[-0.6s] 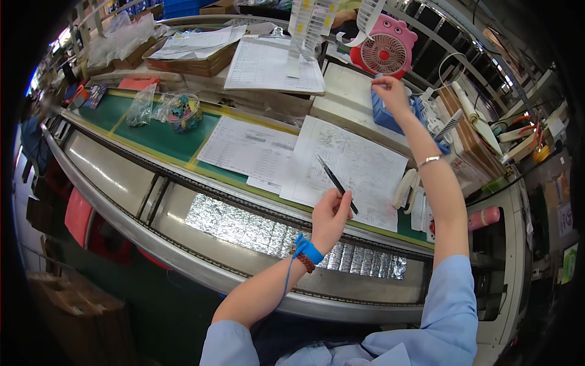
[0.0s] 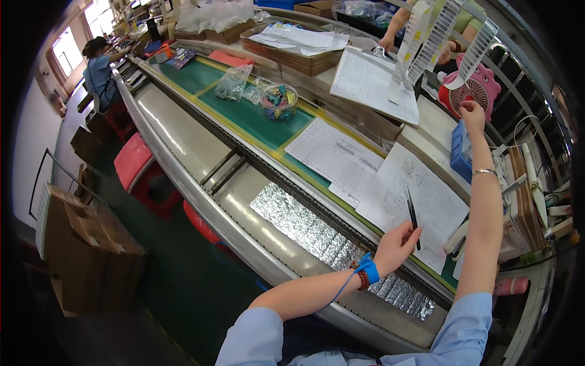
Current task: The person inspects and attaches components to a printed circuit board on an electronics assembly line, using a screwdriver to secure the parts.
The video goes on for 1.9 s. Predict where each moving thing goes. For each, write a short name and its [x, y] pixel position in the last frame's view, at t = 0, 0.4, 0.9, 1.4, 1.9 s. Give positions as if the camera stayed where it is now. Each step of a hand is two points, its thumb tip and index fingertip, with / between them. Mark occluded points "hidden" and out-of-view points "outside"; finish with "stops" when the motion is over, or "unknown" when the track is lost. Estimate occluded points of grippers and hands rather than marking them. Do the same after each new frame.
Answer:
right hand: [461, 107]/[461, 104] [460, 97]/[461, 95] [454, 86]/[456, 83] [465, 90]/[470, 87] [480, 192]/[476, 192]

